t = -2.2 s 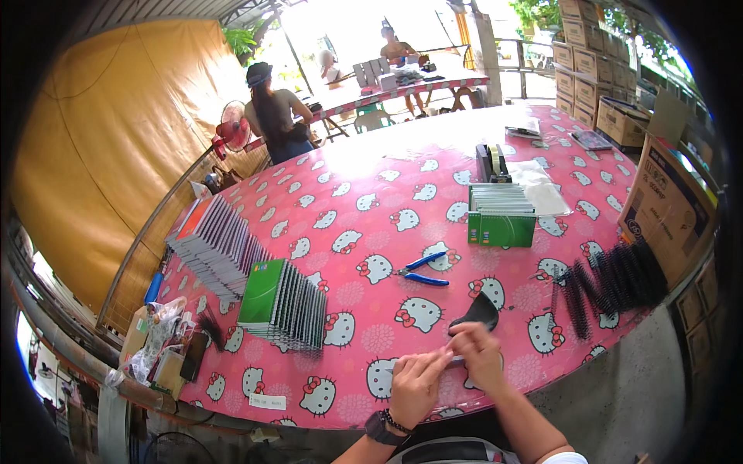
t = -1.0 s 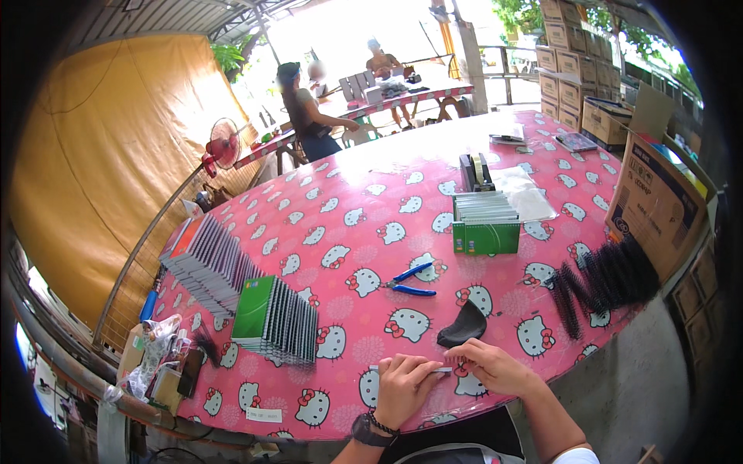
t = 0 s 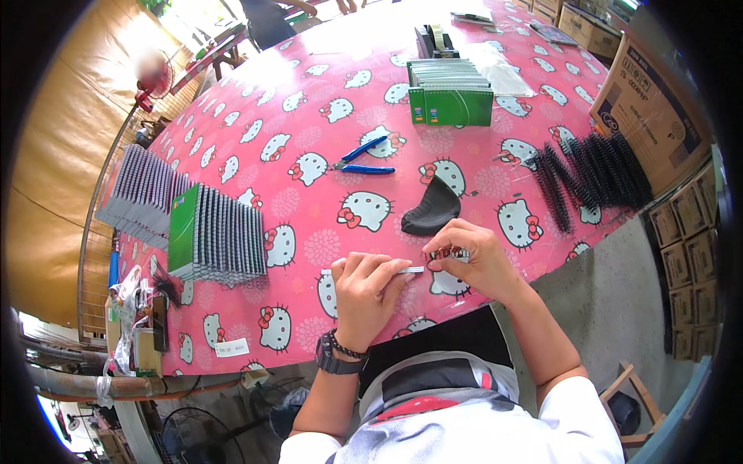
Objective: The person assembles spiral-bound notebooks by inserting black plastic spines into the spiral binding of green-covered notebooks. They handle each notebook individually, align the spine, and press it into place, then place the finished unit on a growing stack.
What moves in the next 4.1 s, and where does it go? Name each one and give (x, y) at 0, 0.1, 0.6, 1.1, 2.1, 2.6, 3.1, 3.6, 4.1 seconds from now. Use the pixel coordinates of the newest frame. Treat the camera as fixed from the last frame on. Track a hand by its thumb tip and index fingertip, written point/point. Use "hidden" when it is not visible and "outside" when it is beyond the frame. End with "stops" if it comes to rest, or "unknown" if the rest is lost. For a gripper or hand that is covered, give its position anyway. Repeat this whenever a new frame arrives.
black rubber pad: (433, 209) (433, 209) (433, 209) (433, 209) (439, 264) (430, 274) (418, 264) (388, 256) (379, 228)
green notebook: (397, 271) (396, 270) (398, 274) (373, 277) (384, 276) (382, 284) (387, 273) (396, 270) (397, 266)
black spiral coil: (448, 254) (445, 257) (440, 269) (440, 273) (436, 286) (438, 293) (448, 281) (430, 272) (403, 261)
left hand: (409, 277)/(405, 265) (407, 275)/(403, 263) (415, 276)/(411, 254) (417, 284)/(411, 269) (413, 286)/(403, 273) (412, 290)/(396, 258) (389, 281)/(362, 257) (390, 272)/(363, 257) (388, 269)/(365, 256)
right hand: (436, 266)/(427, 251) (433, 268)/(425, 256) (432, 275)/(420, 253) (441, 264)/(426, 231) (463, 274)/(433, 256) (444, 288)/(422, 265) (429, 266)/(415, 258) (395, 255)/(389, 245) (383, 247)/(381, 214)

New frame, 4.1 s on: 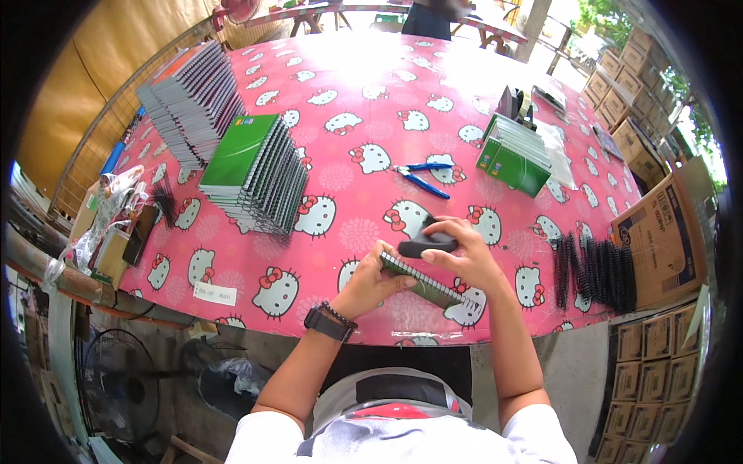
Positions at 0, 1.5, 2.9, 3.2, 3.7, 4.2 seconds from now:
black rubber pad: (427, 241) (467, 234) stops
green notebook: (420, 282) (248, 147) stops
green notebook: (512, 168) (512, 168) (515, 167) (512, 162) (423, 283) (432, 286)
left hand: (412, 281)/(394, 260) (207, 154)/(179, 134) unknown
right hand: (423, 260)/(428, 230) (318, 118)/(347, 71) (518, 160)/(520, 151) (521, 155)/(526, 151) (445, 276)/(451, 266) (554, 257)/(565, 255)

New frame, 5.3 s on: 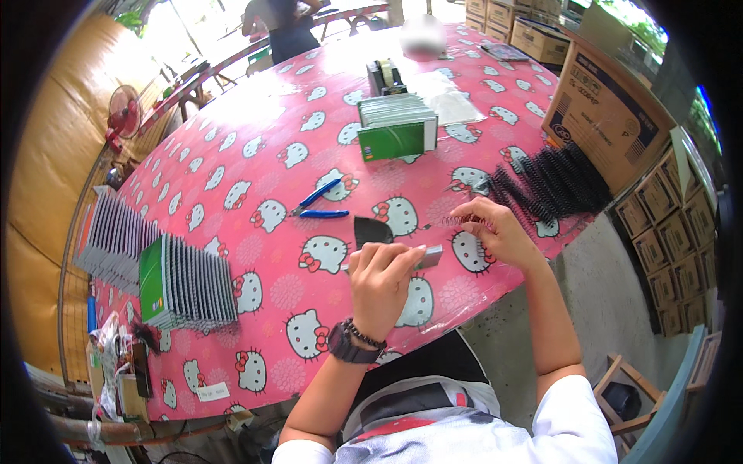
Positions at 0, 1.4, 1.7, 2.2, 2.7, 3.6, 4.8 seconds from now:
black rubber pad: (373, 232) (373, 232) (373, 232) (373, 232) (373, 232) (387, 255) (386, 298)
green notebook: (406, 259) (383, 302) (380, 301) (380, 303) (373, 314) (375, 318) (363, 314)
black spiral coil: (467, 220) hidden (434, 293) (427, 295) (446, 308) (420, 324) (426, 318)
left hand: (412, 261)/(419, 250) (388, 307)/(389, 298) (387, 305)/(388, 296) (389, 307)/(388, 296) (415, 320)/(408, 304) (401, 327)/(386, 311) (367, 320)/(340, 300)
right hand: (466, 226)/(455, 214) (416, 294)/(407, 263) (425, 301)/(414, 283) (421, 307)/(410, 288) (426, 293)/(405, 267) (394, 277)/(387, 248) (405, 309)/(390, 293)

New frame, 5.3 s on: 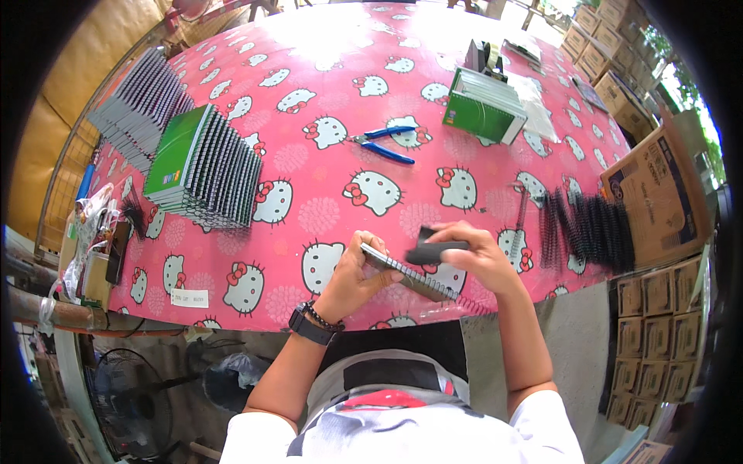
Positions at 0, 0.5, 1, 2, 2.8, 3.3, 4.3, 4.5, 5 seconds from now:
black rubber pad: (434, 248) (434, 217) (440, 223) stops
green notebook: (405, 274) (413, 273) (412, 274) (254, 251) (189, 142) (174, 147) stops
green notebook: (478, 118) (478, 118) (478, 118) (478, 118) (478, 118) (478, 117) (378, 265) (384, 265) (371, 266)
black spiral coil: (439, 287) (421, 269) (433, 259) (320, 229) (223, 139) hidden hidden hidden hidden
black spiral coil: (519, 226) (519, 226) (519, 226) (519, 226) (519, 226) (519, 226) (519, 226) (506, 230) (465, 240)
left hand: (398, 277)/(380, 252) (402, 272)/(385, 247) (407, 265)/(394, 250) (266, 193)/(258, 171) (152, 167)/(158, 150) (140, 273)/(135, 264) (363, 266)/(353, 237) (380, 271)/(394, 259) (380, 273)/(387, 261)
right hand: (443, 259)/(430, 244) (424, 236)/(441, 204) (408, 265)/(413, 242) (287, 232)/(274, 154) (218, 87)/(219, 97) (488, 113)/(490, 102) (387, 252)/(389, 241) (483, 184)/(482, 182) (465, 243)/(451, 225)

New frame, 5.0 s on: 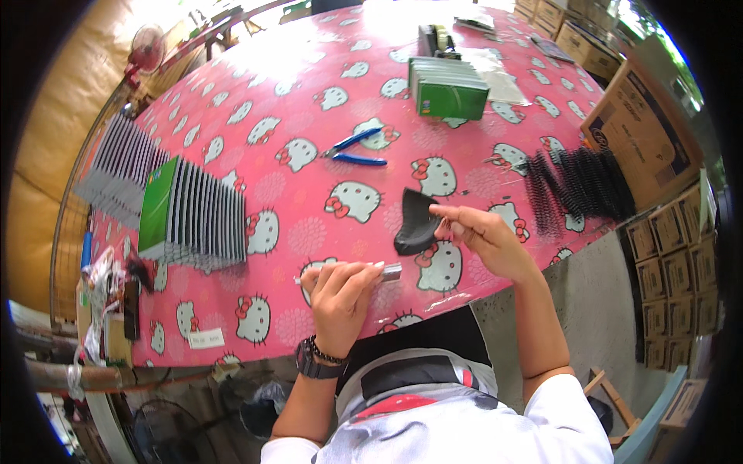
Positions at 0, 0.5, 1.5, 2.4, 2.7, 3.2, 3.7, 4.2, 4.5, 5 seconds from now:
black rubber pad: (417, 223) (417, 223) (411, 224) (405, 284) (396, 257) (381, 257) (355, 261) (373, 198) (376, 203) (376, 203)
green notebook: (362, 275) (359, 276) (351, 290) (361, 292) (353, 292) (352, 286) (365, 277) (373, 271) (361, 258) (374, 270)
black spiral coil: (450, 227) (425, 266) (432, 300) (416, 303) (415, 293) (404, 286) (406, 274) (377, 265) (401, 248) (386, 270)
left hand: (375, 278)/(378, 266) (381, 278)/(381, 266) (397, 297)/(391, 288) (380, 298)/(372, 272) (373, 290)/(325, 248) (362, 290)/(330, 272) (363, 279)/(339, 269) (361, 274)/(340, 264) (371, 262)/(350, 248) (375, 280)/(363, 259)
right hand: (452, 230)/(435, 216) (418, 276)/(408, 265) (410, 255)/(404, 208) (419, 301)/(400, 279) (395, 279)/(398, 248) (398, 264)/(384, 254) (392, 249)/(361, 256) (382, 223)/(383, 178) (365, 272)/(353, 238) (362, 284)/(360, 255)

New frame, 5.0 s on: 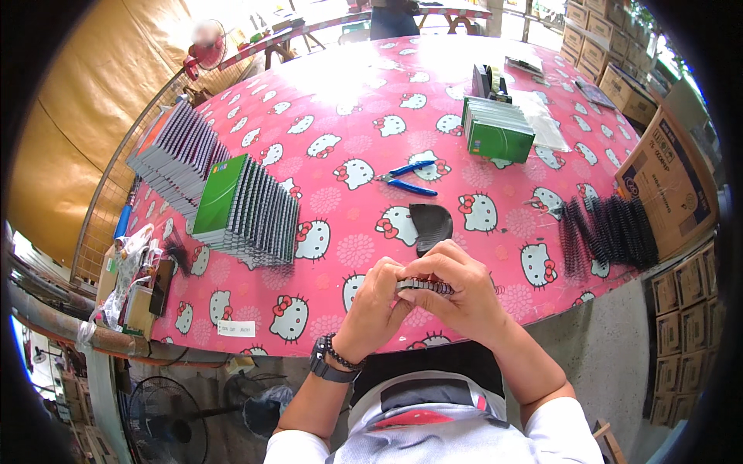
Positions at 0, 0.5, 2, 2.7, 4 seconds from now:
green notebook: (418, 287) (410, 302) (223, 189) (217, 192) (217, 192)
green notebook: (500, 142) (500, 142) (500, 142) (409, 222) (413, 279)
black spiral coil: (432, 285) (414, 284) hidden hidden hidden
left hand: (414, 298)/(407, 277) (409, 297)/(401, 283) (251, 188)/(240, 168) (389, 254)/(366, 221) (409, 281)/(417, 278)
right hand: (406, 297)/(408, 272) (400, 297)/(409, 276) (470, 183)/(468, 170) (436, 223)/(434, 212) (589, 204)/(592, 202)

